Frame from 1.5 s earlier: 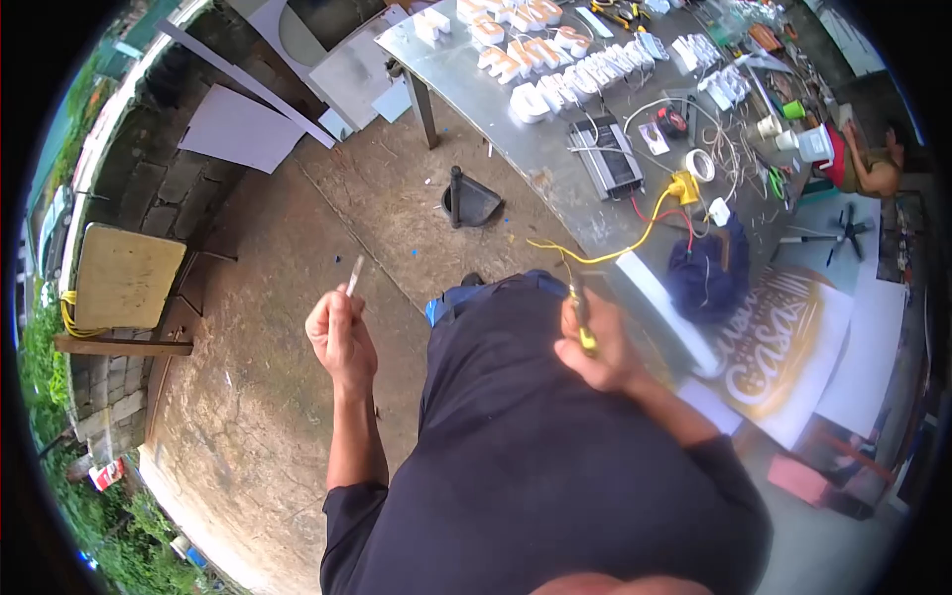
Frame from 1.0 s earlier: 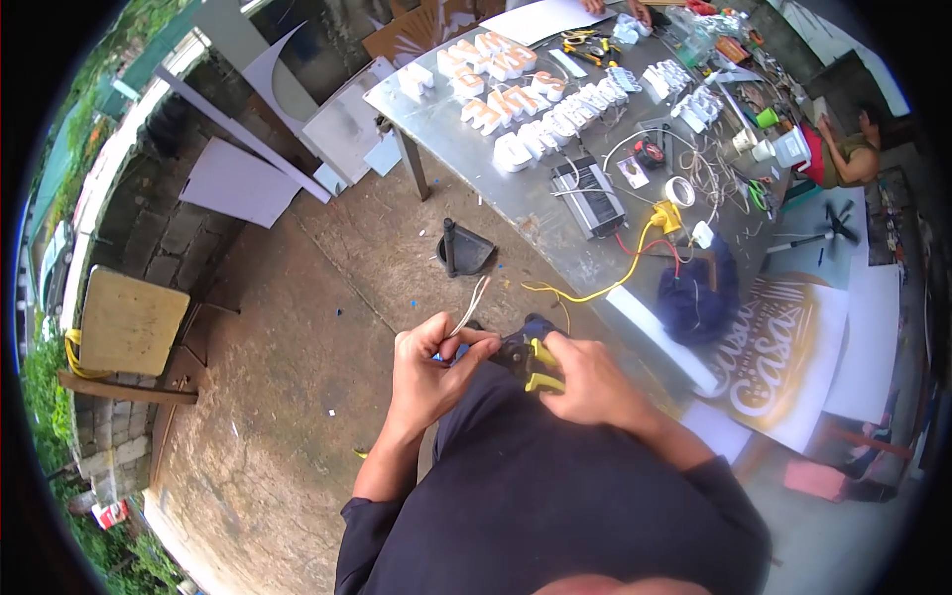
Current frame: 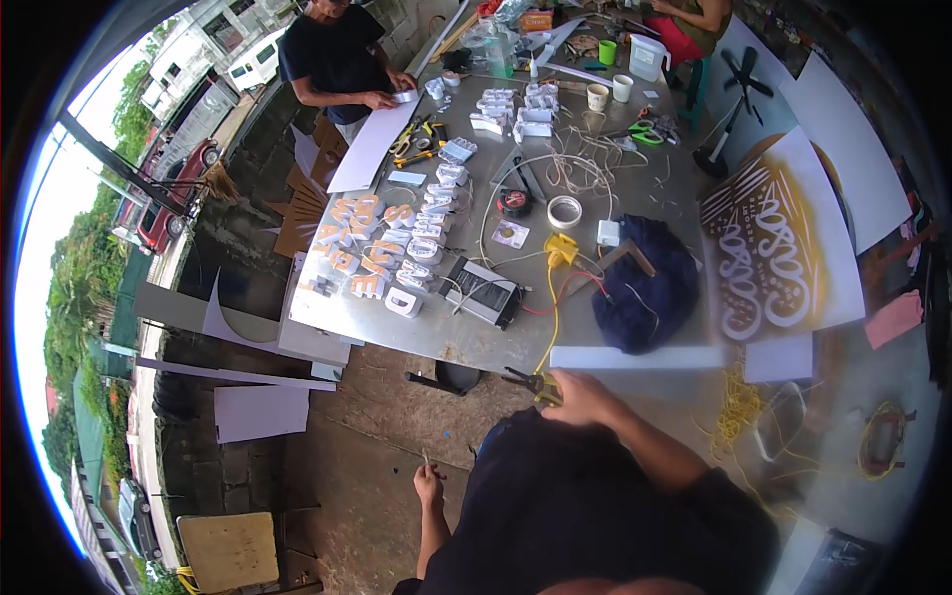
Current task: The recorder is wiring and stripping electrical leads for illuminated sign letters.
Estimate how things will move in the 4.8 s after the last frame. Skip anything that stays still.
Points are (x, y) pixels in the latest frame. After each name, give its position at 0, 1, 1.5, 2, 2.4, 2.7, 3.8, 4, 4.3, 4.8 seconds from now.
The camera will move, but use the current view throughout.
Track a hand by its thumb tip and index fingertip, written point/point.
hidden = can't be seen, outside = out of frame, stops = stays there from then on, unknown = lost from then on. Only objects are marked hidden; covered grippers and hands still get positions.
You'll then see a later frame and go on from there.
yellow-handled wire stripper: (537, 387) (571, 344) (572, 339) (588, 328) stops
short white wire leads: (427, 461) (484, 363) (491, 353) (517, 332) (523, 308) (549, 305) (609, 253) (597, 255) (593, 248) (605, 245)
left hand: (428, 464)/(437, 466) (486, 362)/(491, 369) (497, 349)/(501, 356) (520, 334)/(523, 341) (514, 322)/(529, 322) (534, 322)/(550, 319) (605, 263)/(607, 266) (597, 264)/(594, 266) (593, 254)/(589, 257) (595, 255)/(593, 256)
right hand: (545, 412)/(552, 375) (578, 363)/(585, 329) (576, 359)/(588, 322) (869, 438)/(900, 350) (612, 391)/(617, 371) (542, 314)/(547, 302) (608, 258)/(607, 255) (602, 256)/(600, 254) (602, 255)/(602, 252) (626, 263)/(632, 232)

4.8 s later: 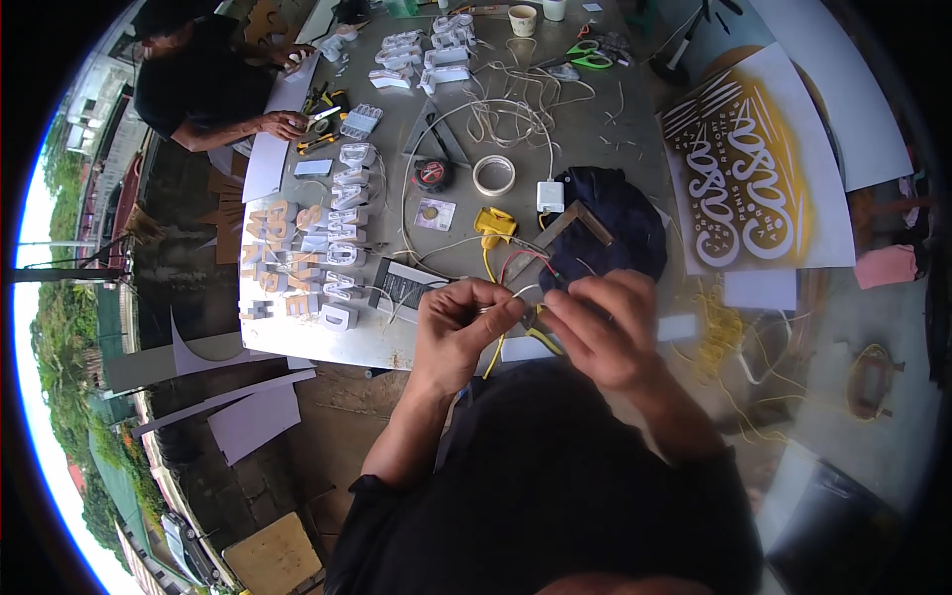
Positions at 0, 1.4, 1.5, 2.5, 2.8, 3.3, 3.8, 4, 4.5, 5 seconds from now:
short white wire leads: (525, 292) (478, 324) (480, 323) (490, 322) (489, 314) (491, 328) (496, 318) (490, 320) (492, 329) (487, 316)
left hand: (514, 305)/(512, 302) (478, 329)/(475, 327) (475, 330)/(472, 328) (481, 329)/(478, 324) (481, 324)/(480, 323) (491, 336)/(493, 334) (488, 327)/(488, 327) stops
right hand: (557, 309)/(559, 286) (493, 337)/(491, 326) (494, 334)/(494, 325) (500, 323)/(499, 326) (505, 336)/(503, 317) (507, 339)/(502, 333) (506, 338)/(511, 315) (507, 336)/(494, 323) (504, 329)/(504, 330) (504, 335)/(489, 321)

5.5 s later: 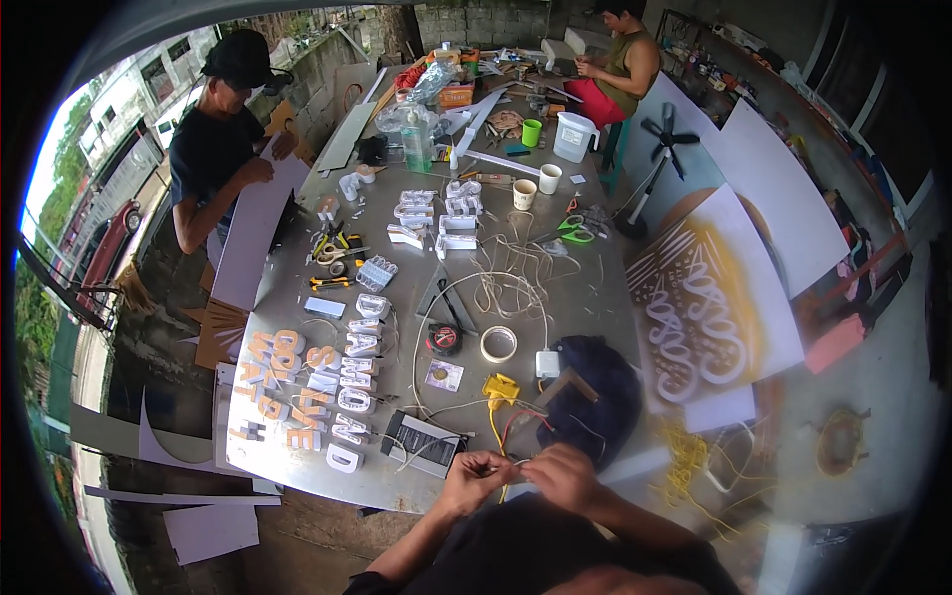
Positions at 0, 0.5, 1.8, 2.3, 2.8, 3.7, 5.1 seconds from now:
short white wire leads: (519, 463) (511, 448) (510, 498) (496, 485) (508, 485) (508, 469) (508, 484)
left hand: (513, 471)/(513, 470) (510, 458)/(509, 457) (505, 504)/(502, 502) (488, 493)/(486, 490) (500, 491)/(500, 490) (500, 476)/(499, 476) (500, 488)/(497, 484)
right hand: (526, 472)/(529, 467) (522, 464)/(522, 445) (519, 515)/(518, 506) (512, 507)/(511, 488) (516, 495)/(517, 493) (520, 481)/(518, 475) (516, 483)/(516, 487)

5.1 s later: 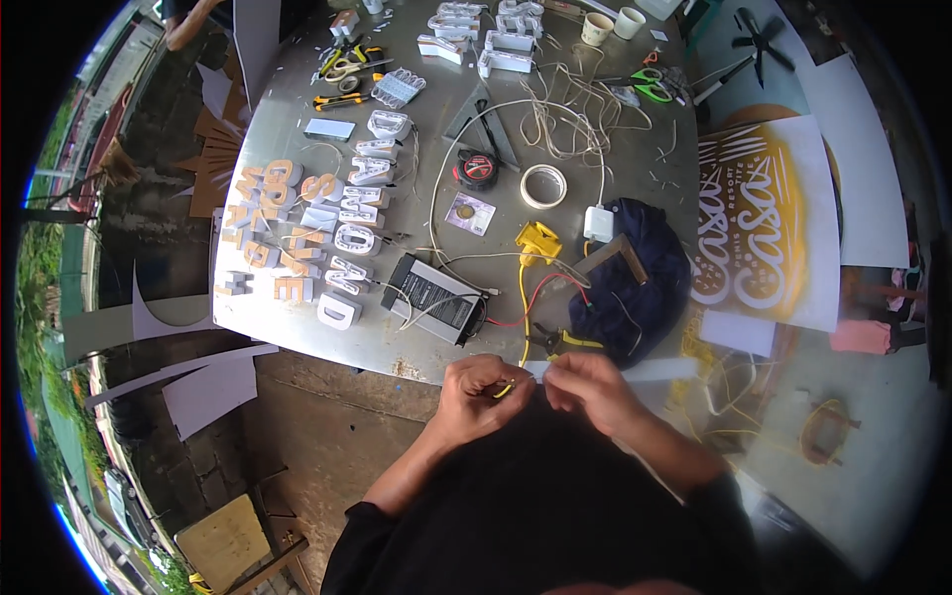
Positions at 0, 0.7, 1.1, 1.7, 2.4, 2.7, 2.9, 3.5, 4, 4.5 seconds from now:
short white wire leads: (537, 381) (565, 426) (589, 412) (632, 435) (659, 419) (654, 424) (651, 424) (643, 433) (624, 417) hidden
left hand: (526, 385)/(523, 379) (560, 428)/(558, 428) (602, 415)/(603, 410) (659, 418)/(653, 416) (665, 421)/(660, 416) (649, 431)/(646, 429) (650, 438)/(650, 436) (655, 429)/(659, 422) (640, 412)/(638, 408) (624, 412)/(625, 408)
right hand: (548, 381)/(544, 384) (581, 431)/(586, 429) (612, 406)/(610, 407) (674, 403)/(666, 394) (691, 418)/(689, 421) (676, 428)/(675, 437) (672, 437)/(670, 447) (671, 423)/(675, 412) (685, 405)/(692, 379) (668, 429)/(666, 425)

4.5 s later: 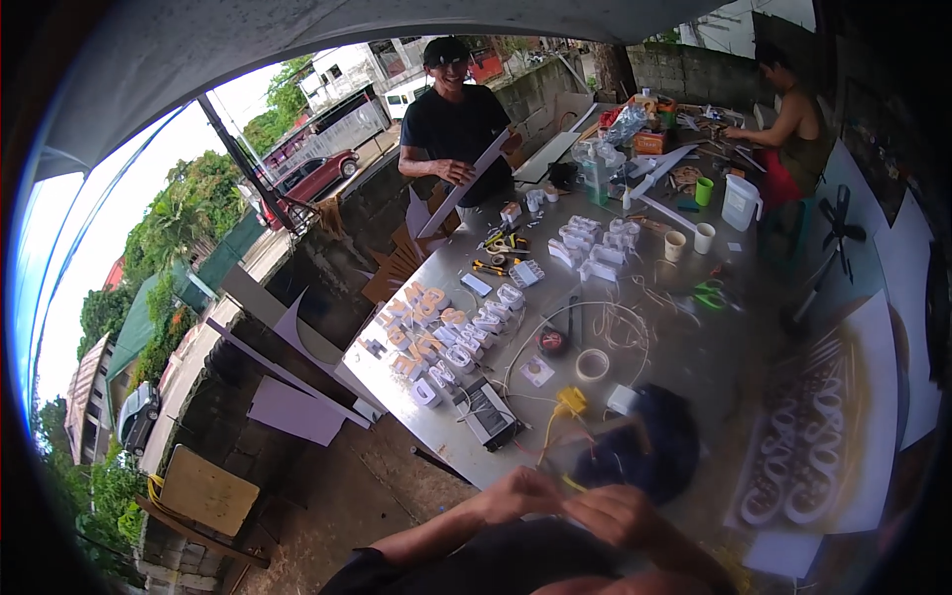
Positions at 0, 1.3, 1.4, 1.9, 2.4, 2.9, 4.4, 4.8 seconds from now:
left hand: (557, 504)/(561, 504) (562, 505)/(568, 503) (564, 502)/(569, 499) (561, 494)/(566, 486) (565, 506)/(567, 505) (561, 509)/(563, 510) (561, 500)/(564, 495) (559, 479)/(558, 476)
right hand: (576, 515)/(570, 504) (581, 512)/(579, 501) (581, 509)/(582, 500) (588, 493)/(591, 479) (579, 512)/(575, 504) (580, 514)/(577, 504) (579, 499)/(580, 496) (588, 497)/(601, 459)

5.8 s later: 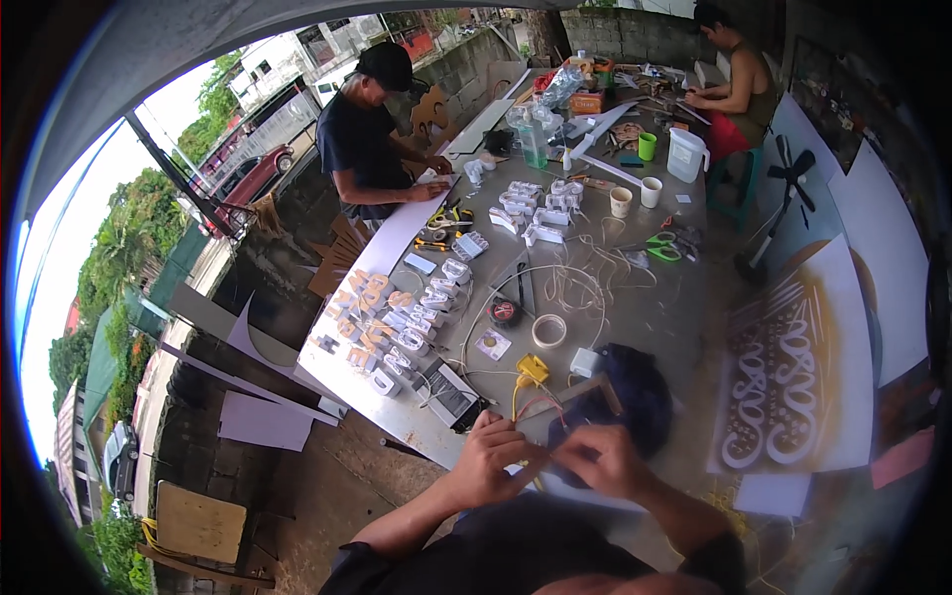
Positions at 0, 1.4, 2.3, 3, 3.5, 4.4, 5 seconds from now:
short white wire leads: (535, 460) (557, 463) (553, 484) (515, 443) (514, 405) (505, 401) (497, 396)
left hand: (542, 460)/(546, 455) (546, 465)/(550, 462) (548, 487)/(548, 486) (514, 444)/(517, 442) (502, 416)/(514, 426) (484, 401)/(489, 404) (484, 390)/(488, 392)
right hand: (559, 460)/(564, 456) (566, 464)/(561, 469) (559, 494)/(563, 483) (581, 460)/(572, 465) (508, 484)/(522, 476) (490, 438)/(499, 432) (495, 425)/(502, 425)

